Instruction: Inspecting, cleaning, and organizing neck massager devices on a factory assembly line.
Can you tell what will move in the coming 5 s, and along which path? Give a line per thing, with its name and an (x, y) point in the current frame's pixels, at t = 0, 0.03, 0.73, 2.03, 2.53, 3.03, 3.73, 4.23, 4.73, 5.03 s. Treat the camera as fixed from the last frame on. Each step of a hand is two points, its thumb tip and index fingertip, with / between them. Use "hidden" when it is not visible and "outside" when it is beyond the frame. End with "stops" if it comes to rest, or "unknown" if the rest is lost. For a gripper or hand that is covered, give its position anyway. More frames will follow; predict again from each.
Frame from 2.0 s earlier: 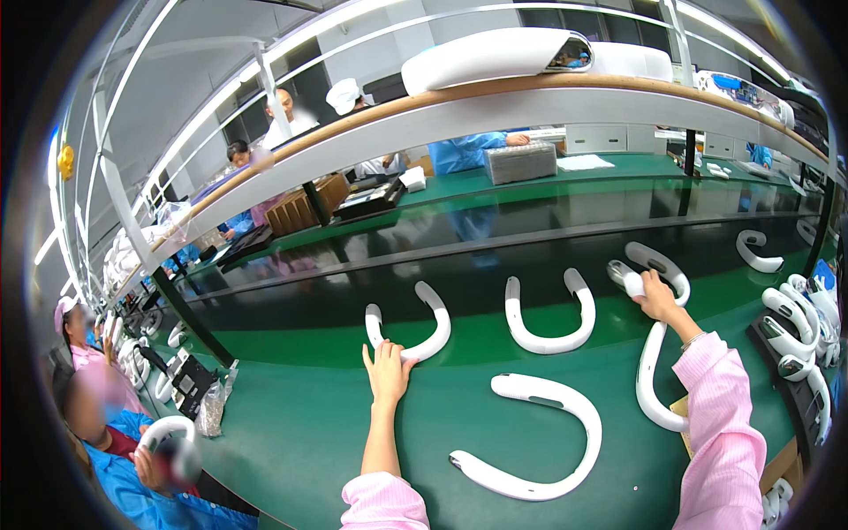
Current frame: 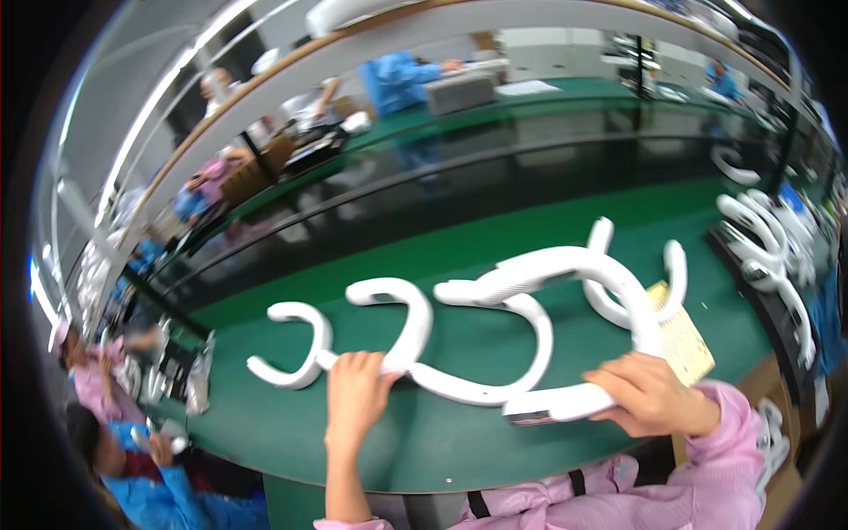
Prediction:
white U-shaped neck massager: (416, 329) (418, 328) (446, 328) stops
white U-shaped neck massager: (616, 278) (620, 276) (615, 269) (640, 328) (583, 248) (585, 306) (583, 279) (585, 292) (598, 293) (567, 330)
left hand: (399, 367)/(391, 355) (392, 373)/(386, 358) (569, 432)/(565, 401) (580, 452)/(584, 421) (485, 403)/(530, 363) (512, 386)/(564, 372) (488, 370)/(530, 354) (570, 358)/(607, 361) (522, 376)/(552, 353) (473, 359)/(508, 337)
right hand: (604, 413)/(603, 374) (600, 415)/(596, 376) (594, 428)/(599, 390) (600, 441)/(604, 418) (669, 375)/(657, 310) (653, 380)/(628, 343) (658, 346)/(622, 352) (632, 346)/(591, 360) (658, 351)/(625, 350) (668, 414)/(655, 348)

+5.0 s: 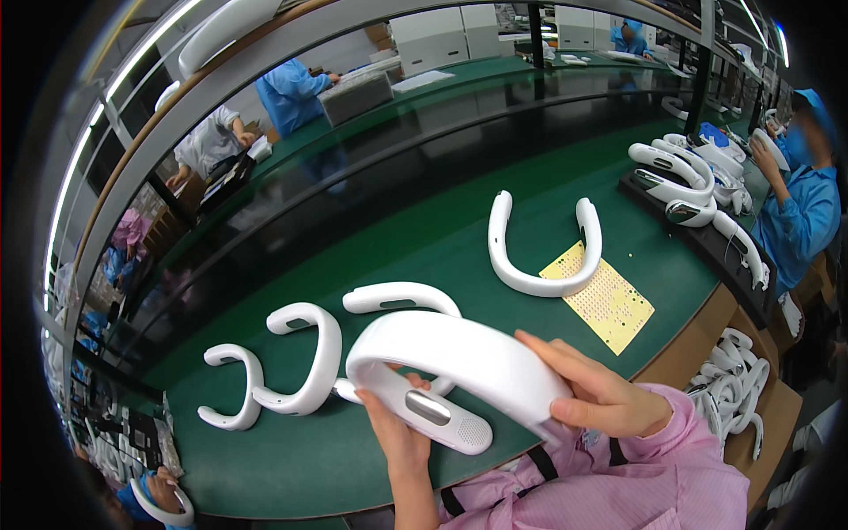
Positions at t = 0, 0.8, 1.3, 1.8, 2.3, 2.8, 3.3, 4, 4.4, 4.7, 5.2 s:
white U-shaped neck massager: (424, 342) (496, 337) (482, 434) (532, 375) (520, 380) (470, 386) (450, 353) (383, 213) stops
white U-shaped neck massager: (431, 298) (431, 298) (431, 298) (431, 298) (431, 298) (431, 298) (431, 298) (412, 324) (391, 305) (397, 298) (408, 363)
left hand: (351, 389)/(387, 357) (442, 452)/(406, 384) (351, 377)/(399, 357) (520, 424)/(503, 357) (510, 432)/(496, 365) (436, 389)/(451, 342) (376, 319)/(401, 292) (392, 443)/(386, 378) (344, 403)/(378, 384) (348, 396)/(383, 375) (477, 448)/(463, 412)
right hand: (554, 407)/(523, 338) (546, 340)/(558, 296) (544, 281)/(516, 304) (518, 324)/(495, 326) (520, 331)/(507, 322) (518, 328)/(509, 318) (483, 270)/(485, 274) (484, 291)/(468, 256) (512, 331)/(486, 321) (517, 322)/(496, 322) (480, 325)/(462, 308)

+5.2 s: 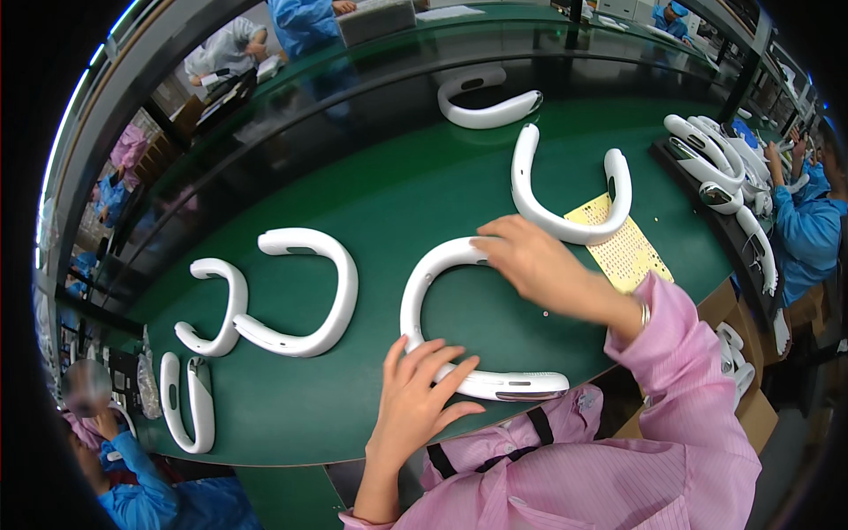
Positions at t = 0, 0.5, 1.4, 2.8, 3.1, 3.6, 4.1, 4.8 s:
white U-shaped neck massager: (413, 298) (414, 296) (447, 248) (493, 244) (485, 226) (434, 299) (510, 287) (459, 359)
left hand: (478, 403)/(468, 361) (480, 405)/(480, 373) (377, 382)/(447, 344) (479, 353)/(480, 309) (395, 355)/(438, 317) (430, 309)/(449, 296) (442, 410)/(419, 352) (333, 297)/(371, 279)
right hand: (496, 264)/(479, 241) (487, 404)/(502, 377) (554, 276)/(539, 251) (553, 267)/(501, 291) (589, 279)/(542, 274) (545, 397)/(502, 315) (569, 275)/(578, 220) (500, 209)/(499, 203)

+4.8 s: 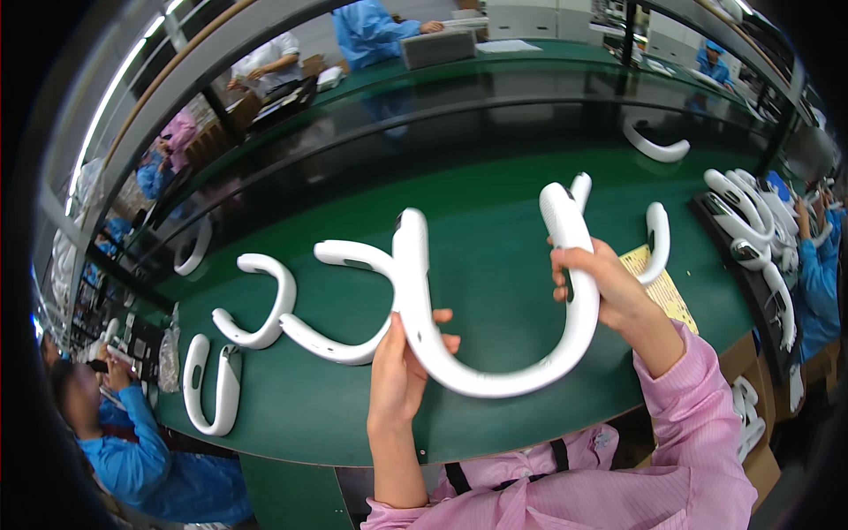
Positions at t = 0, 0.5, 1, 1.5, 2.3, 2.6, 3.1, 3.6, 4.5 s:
white U-shaped neck massager: (387, 329) (406, 315) (463, 249) (479, 257) (528, 286) (521, 278) (491, 274) (531, 291) (554, 407)
white U-shaped neck massager: (501, 383) (601, 152) stops
left hand: (392, 312)/(427, 300) (390, 364)/(371, 342) (383, 351)/(451, 325) (417, 359)/(463, 313) (537, 375)/(536, 334) (470, 430)/(507, 357) (424, 332)/(440, 311) (421, 379)/(460, 332) (448, 365)/(481, 351)
right hand: (555, 252)/(552, 246) (494, 242)/(483, 226) (562, 287)/(526, 280) (573, 303)/(541, 303) (540, 311)/(519, 330) (572, 313)/(528, 315) (596, 359)/(555, 305) (584, 341)/(577, 302) (594, 242)/(568, 273)

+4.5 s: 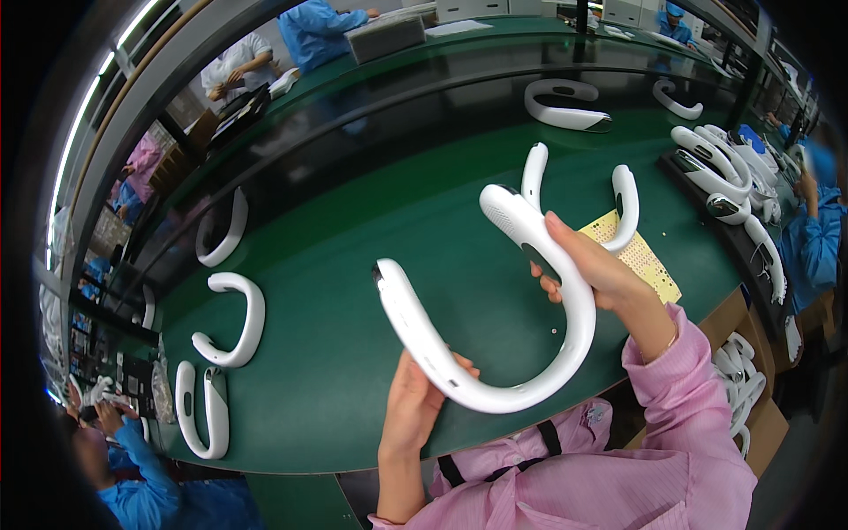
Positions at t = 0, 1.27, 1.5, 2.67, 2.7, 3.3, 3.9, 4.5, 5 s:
white U-shaped neck massager: (530, 391) (554, 305) (547, 308) (514, 274) stops
yellow sticker sheet: (633, 261) (633, 261) (633, 261) (619, 281) (615, 286) (617, 293) (621, 290) stops
left hand: (409, 361)/(445, 342) (449, 397)/(445, 363) (461, 428)/(453, 388) (548, 429)/(552, 392) (569, 434)/(577, 392) (594, 325)/(566, 306) (606, 324)/(586, 311) (603, 317)/(585, 309) (596, 314)/(596, 318)
right hand: (550, 214)/(528, 249) (465, 399)/(475, 368) (490, 420)/(486, 385) (628, 323)/(645, 290) (622, 331)/(639, 298) (628, 335)/(634, 312) (607, 335)/(614, 304) (602, 363)/(610, 324) (615, 346)/(618, 328)

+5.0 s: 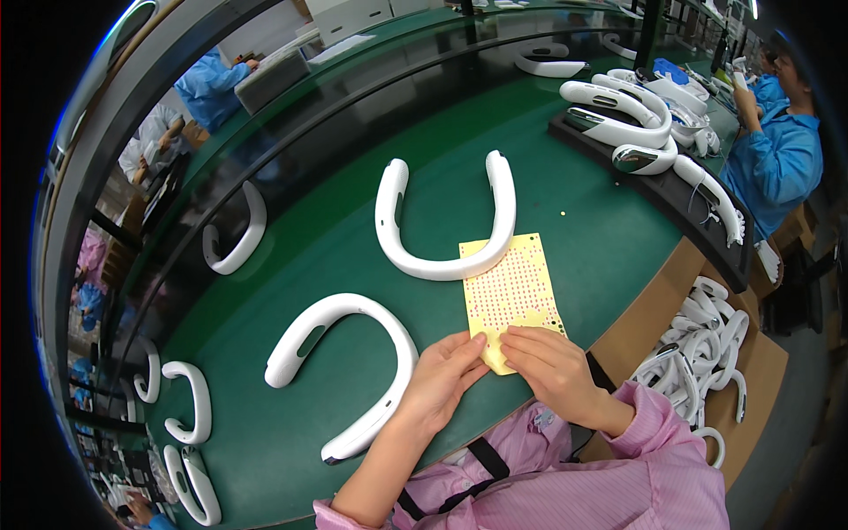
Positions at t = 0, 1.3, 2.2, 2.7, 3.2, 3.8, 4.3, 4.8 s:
white U-shaped neck massager: (380, 314) (380, 314) (380, 314) (384, 313) (614, 206) (696, 364) (673, 374) (671, 383)
white U-shaped neck massager: (252, 238) (252, 238) (252, 238) (252, 238) (252, 238) (343, 163) (266, 184) (244, 242)
left hand: (479, 337)/(489, 336) (501, 322)/(502, 310) (379, 529)/(390, 513) (362, 459)/(336, 435) (373, 399)/(371, 364) (316, 190)/(309, 171) (244, 244)/(231, 237) (238, 329)/(227, 313)
right hand: (513, 364)/(510, 346) (499, 311)/(498, 301) (394, 423)/(381, 418) (424, 431)/(398, 419) (558, 364)/(577, 365) (674, 389)/(690, 392) (660, 397)/(671, 402) (661, 408)/(666, 411)

